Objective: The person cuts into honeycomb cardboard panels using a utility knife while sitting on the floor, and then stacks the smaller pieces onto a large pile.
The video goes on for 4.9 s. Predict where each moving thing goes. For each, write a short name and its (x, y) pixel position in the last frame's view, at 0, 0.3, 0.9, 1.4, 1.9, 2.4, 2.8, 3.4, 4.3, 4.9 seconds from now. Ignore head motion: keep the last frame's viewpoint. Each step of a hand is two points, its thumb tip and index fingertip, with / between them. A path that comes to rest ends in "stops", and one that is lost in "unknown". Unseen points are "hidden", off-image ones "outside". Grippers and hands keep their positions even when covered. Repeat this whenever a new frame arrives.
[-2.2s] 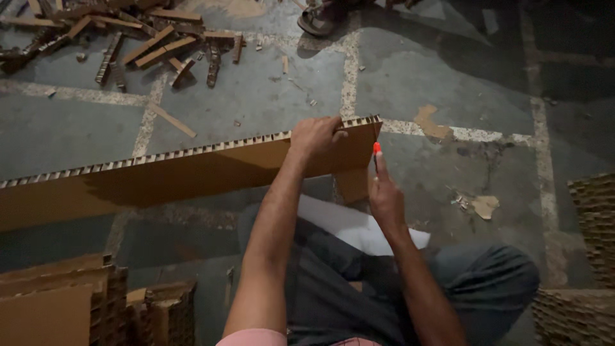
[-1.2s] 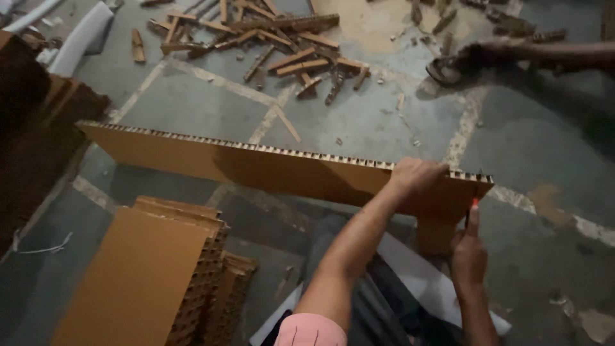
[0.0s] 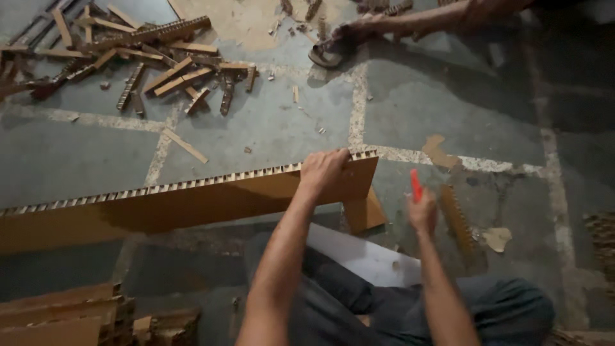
long honeycomb cardboard panel: (178, 207) (186, 205) (181, 205) (176, 207) (192, 212) (212, 205) (213, 208) (215, 202) (197, 211) (208, 212)
orange utility knife: (416, 186) (465, 212) (434, 190) (399, 167) (432, 204) (385, 191) (382, 187) (379, 228) (413, 214) (384, 192)
narrow cardboard offcut strip: (458, 223) (456, 216) (464, 159) hidden hidden hidden hidden hidden hidden hidden
left hand: (346, 167)/(343, 161) (350, 161)/(352, 157) (356, 163)/(353, 157) (348, 170)/(351, 155) (346, 176)/(340, 168) (350, 175)/(341, 163) (351, 176)/(343, 162) (355, 172)/(349, 157) (342, 181)/(336, 171) (354, 179)/(346, 168)
right hand: (411, 195)/(419, 195) (427, 172)/(435, 173) (435, 104)/(435, 99) (389, 181)/(388, 180) (423, 222)/(436, 201) (384, 216)/(390, 190) (382, 212)/(385, 184) (392, 245)/(393, 217) (396, 220)/(414, 201) (380, 216)/(388, 189)

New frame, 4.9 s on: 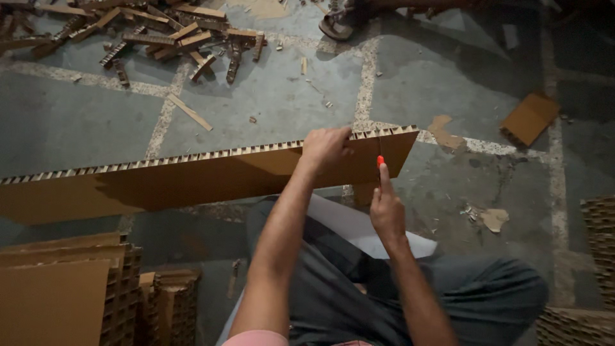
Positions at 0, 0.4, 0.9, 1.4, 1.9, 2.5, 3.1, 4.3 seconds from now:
long honeycomb cardboard panel: (202, 179) (203, 182) (201, 178) (185, 187) (198, 188) (183, 189) (195, 184) (213, 179)
orange utility knife: (381, 165) (378, 153) (372, 196) (405, 193) (415, 175) (391, 178) (416, 188) (379, 163)
left hand: (351, 151)/(344, 139) (350, 151)/(344, 137) (350, 148)/(344, 137) (343, 141)/(346, 134) (313, 162)/(309, 149) (317, 153)/(312, 148) (331, 152)/(326, 144) (350, 148)/(345, 138)
right hand: (376, 189)/(385, 162) (375, 180)/(382, 151) (372, 217)/(373, 189) (395, 204)/(407, 181) (404, 185)/(415, 160) (388, 195)/(393, 174) (410, 197)/(427, 175) (375, 189)/(381, 162)

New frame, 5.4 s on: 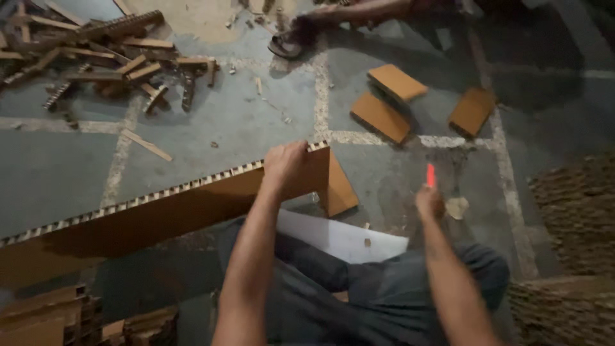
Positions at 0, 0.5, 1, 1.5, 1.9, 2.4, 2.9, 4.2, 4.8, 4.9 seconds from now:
long honeycomb cardboard panel: (163, 217) (150, 220) (140, 228) (145, 227) (146, 232) (146, 233) (170, 223) (189, 210) stops
orange utility knife: (430, 177) (372, 187) (372, 183) (418, 187) (399, 186) (367, 184) (395, 185) (337, 175) (333, 181) (334, 194)
left hand: (308, 157)/(303, 152) (309, 163)/(302, 156) (311, 167)/(303, 158) (310, 168)/(302, 158) (308, 167)/(302, 160) (308, 170)/(302, 159) (288, 179)/(284, 171) (310, 164)/(304, 150) (308, 159)/(304, 145) (307, 160)/(302, 146)
right hand: (420, 180)/(426, 183) (375, 190)/(376, 178) (375, 191)/(377, 184) (408, 192)/(411, 190) (398, 184)/(397, 182) (366, 194)/(368, 177) (389, 196)/(388, 195) (339, 197)/(340, 171) (334, 200)/(332, 174) (337, 212)/(333, 185)

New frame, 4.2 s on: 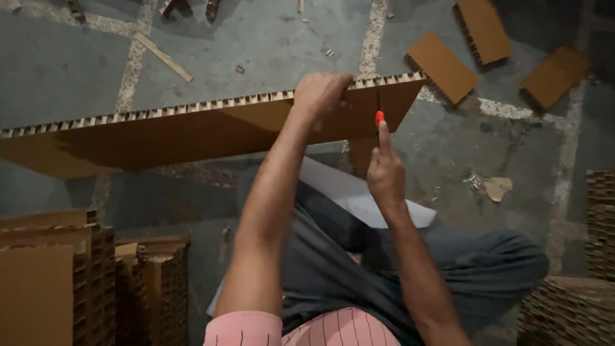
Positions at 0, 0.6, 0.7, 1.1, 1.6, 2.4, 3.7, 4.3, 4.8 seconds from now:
long honeycomb cardboard panel: (207, 133) (205, 126) (203, 129) (189, 138) (169, 140) (226, 131) (225, 134) (209, 140) (251, 122)
orange utility knife: (380, 123) (372, 129) (368, 144) (361, 169) (401, 155) (387, 128) (363, 161) (431, 164) (386, 130)
left hand: (349, 104)/(345, 85) (349, 98)/(347, 79) (347, 98)/(345, 80) (342, 101)/(344, 87) (296, 108)/(292, 100) (344, 105)/(343, 86) (342, 104)/(343, 88) (297, 113)/(294, 104) (342, 104)/(338, 89)
right hand: (375, 149)/(385, 119) (367, 150)/(374, 121) (365, 164)/(369, 134) (364, 176)/(365, 156) (391, 169)/(406, 146) (381, 155)/(394, 126) (367, 181)/(368, 150) (418, 177)/(441, 150) (380, 154)/(394, 123)

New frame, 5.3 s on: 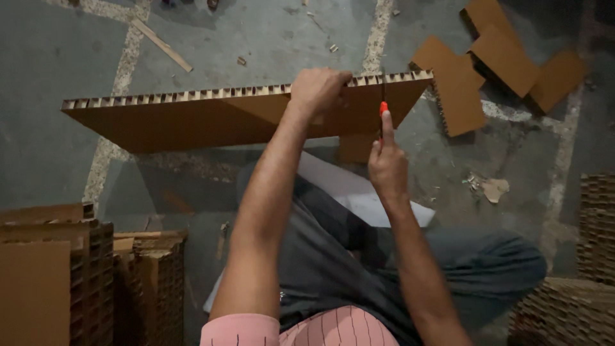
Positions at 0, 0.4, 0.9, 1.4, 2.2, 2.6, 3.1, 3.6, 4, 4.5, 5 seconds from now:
long honeycomb cardboard panel: (248, 118) (245, 119) (226, 116) (221, 116) (232, 127) (236, 117) (254, 118) (252, 110) (266, 116) (287, 105) (291, 109)
orange utility knife: (383, 113) (359, 166) (416, 157) (398, 136) (382, 154) (382, 153) (385, 160) (370, 147) (378, 150) (400, 161) (400, 120)
small cardboard block: (357, 148) (357, 148) (357, 148) (357, 148) (357, 148) (357, 148) (357, 148) (379, 124) (383, 127) (385, 140) (385, 140)
left hand: (344, 101)/(343, 83) (341, 99)/(340, 84) (344, 92)/(341, 83) (349, 98)/(347, 85) (345, 99)/(336, 84) (345, 96)/(334, 82) (330, 104)/(325, 86) (313, 97)/(305, 86) (329, 94)/(322, 85) (354, 97)/(352, 85) (360, 92)/(366, 75)
right hand: (377, 145)/(390, 112) (362, 178)/(363, 149) (408, 172)/(425, 146) (383, 152)/(408, 128) (372, 166)/(395, 149) (373, 165)/(394, 147) (382, 169)/(387, 156) (373, 158)/(379, 137) (378, 166)/(386, 145) (393, 175)/(407, 154) (393, 151)/(406, 118)

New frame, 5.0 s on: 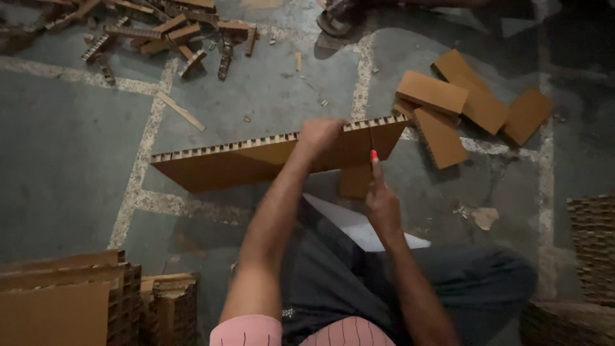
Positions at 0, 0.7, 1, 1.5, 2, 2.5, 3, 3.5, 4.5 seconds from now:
long honeycomb cardboard panel: (279, 157) (281, 158) (280, 158) (279, 156) (281, 154) (268, 161) (273, 163) (309, 153) (309, 155)
orange utility knife: (374, 161) (375, 155) (376, 155) (373, 151) (367, 180) (387, 183) (404, 192) (402, 192) (381, 150)
left hand: (339, 138)/(343, 124) (342, 140)/(342, 131) (343, 143)/(341, 129) (342, 137)/(342, 129) (341, 133)/(341, 126) (340, 130)/(341, 128) (295, 150)/(296, 140) (340, 132)/(340, 129) (342, 136)/(343, 127)
right hand: (372, 188)/(378, 158) (373, 178)/(379, 151) (374, 177)/(381, 152) (371, 173)/(377, 146) (365, 199)/(367, 168) (383, 186)/(392, 159) (396, 202)/(407, 179) (393, 203)/(411, 182) (376, 173)/(385, 147)

